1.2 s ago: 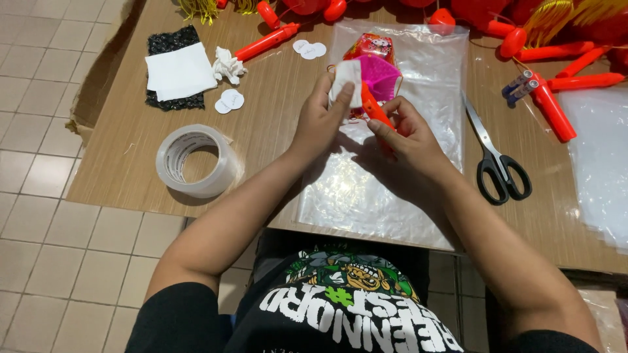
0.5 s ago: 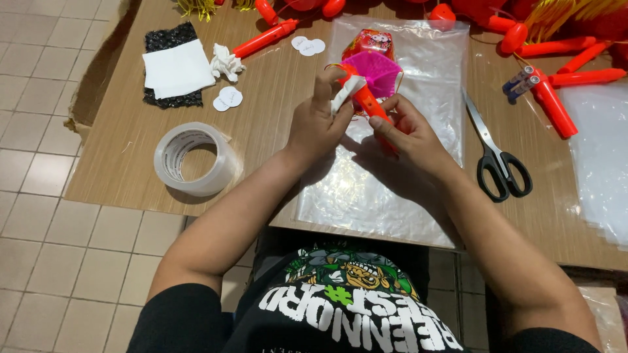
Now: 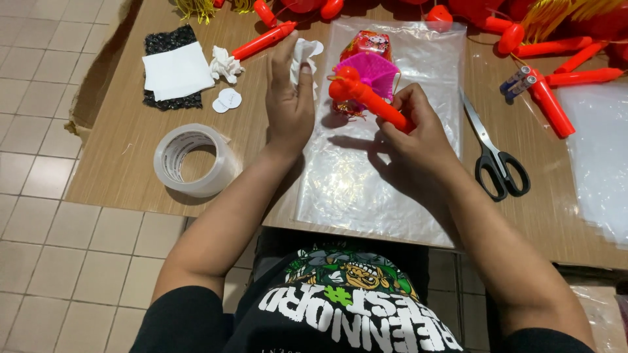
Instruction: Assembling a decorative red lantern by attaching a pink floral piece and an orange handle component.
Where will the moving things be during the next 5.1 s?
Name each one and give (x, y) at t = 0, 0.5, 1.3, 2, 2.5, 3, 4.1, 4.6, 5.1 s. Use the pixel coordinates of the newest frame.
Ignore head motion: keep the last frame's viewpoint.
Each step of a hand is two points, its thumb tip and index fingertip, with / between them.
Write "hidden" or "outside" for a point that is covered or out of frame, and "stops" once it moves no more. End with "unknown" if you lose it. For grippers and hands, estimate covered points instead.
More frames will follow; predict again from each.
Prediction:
folded white tissue: (303, 59) (337, 82) (359, 92) (380, 114) (374, 107) (375, 102) (361, 91) (352, 95) (371, 101)
orange-red lantern handle stick: (377, 105) (368, 148) (403, 170) (403, 170) (403, 170) (403, 170) (403, 170) (403, 170) (392, 161)
left hand: (306, 69)/(298, 39) (336, 86)/(334, 86) (363, 105)/(363, 90) (383, 130)/(396, 104) (380, 120)/(381, 97) (382, 126)/(393, 96) (370, 111)/(380, 80) (359, 101)/(365, 100) (372, 116)/(381, 88)
right hand: (382, 123)/(396, 115) (377, 158)/(384, 140) (366, 142)/(365, 100) (368, 145)/(369, 128) (367, 145)/(366, 124) (377, 132)/(368, 112) (382, 122)/(368, 94) (390, 104)/(379, 90) (374, 123)/(367, 86)

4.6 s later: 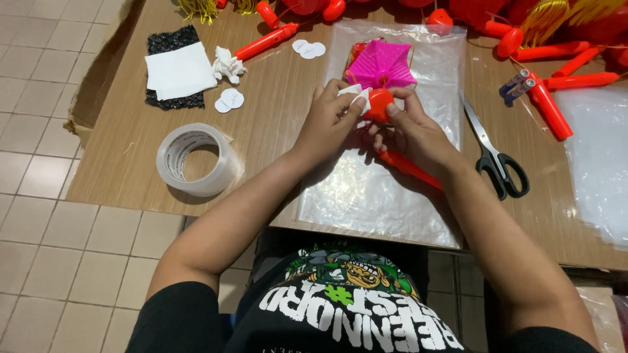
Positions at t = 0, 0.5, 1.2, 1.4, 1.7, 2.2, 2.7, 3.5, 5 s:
folded white tissue: (355, 97) (374, 103) (361, 93) (375, 103) (373, 103) (356, 93) (384, 117) (331, 75) (348, 83)
red lantern with pink top: (380, 66) (384, 66) (382, 64) (380, 65) (376, 70) (385, 65) (377, 75) (375, 93) (379, 117)
orange-red lantern handle stick: (409, 169) (397, 162) (383, 148) (381, 147) (369, 150) (386, 139) (412, 148) (423, 128) (411, 137)
left hand: (363, 103)/(367, 102) (375, 118)/(384, 90) (367, 108)/(377, 88) (379, 121)/(389, 100) (380, 121)/(387, 103) (371, 111)/(373, 96) (395, 145)/(398, 124) (349, 91)/(349, 78) (364, 110)/(362, 96)
right hand: (393, 107)/(382, 92) (377, 124)/(370, 88) (379, 134)/(371, 91) (411, 108)/(376, 93) (418, 99)/(360, 104) (426, 88)/(383, 87) (415, 88)/(354, 98) (393, 107)/(370, 118) (393, 115)/(382, 116)

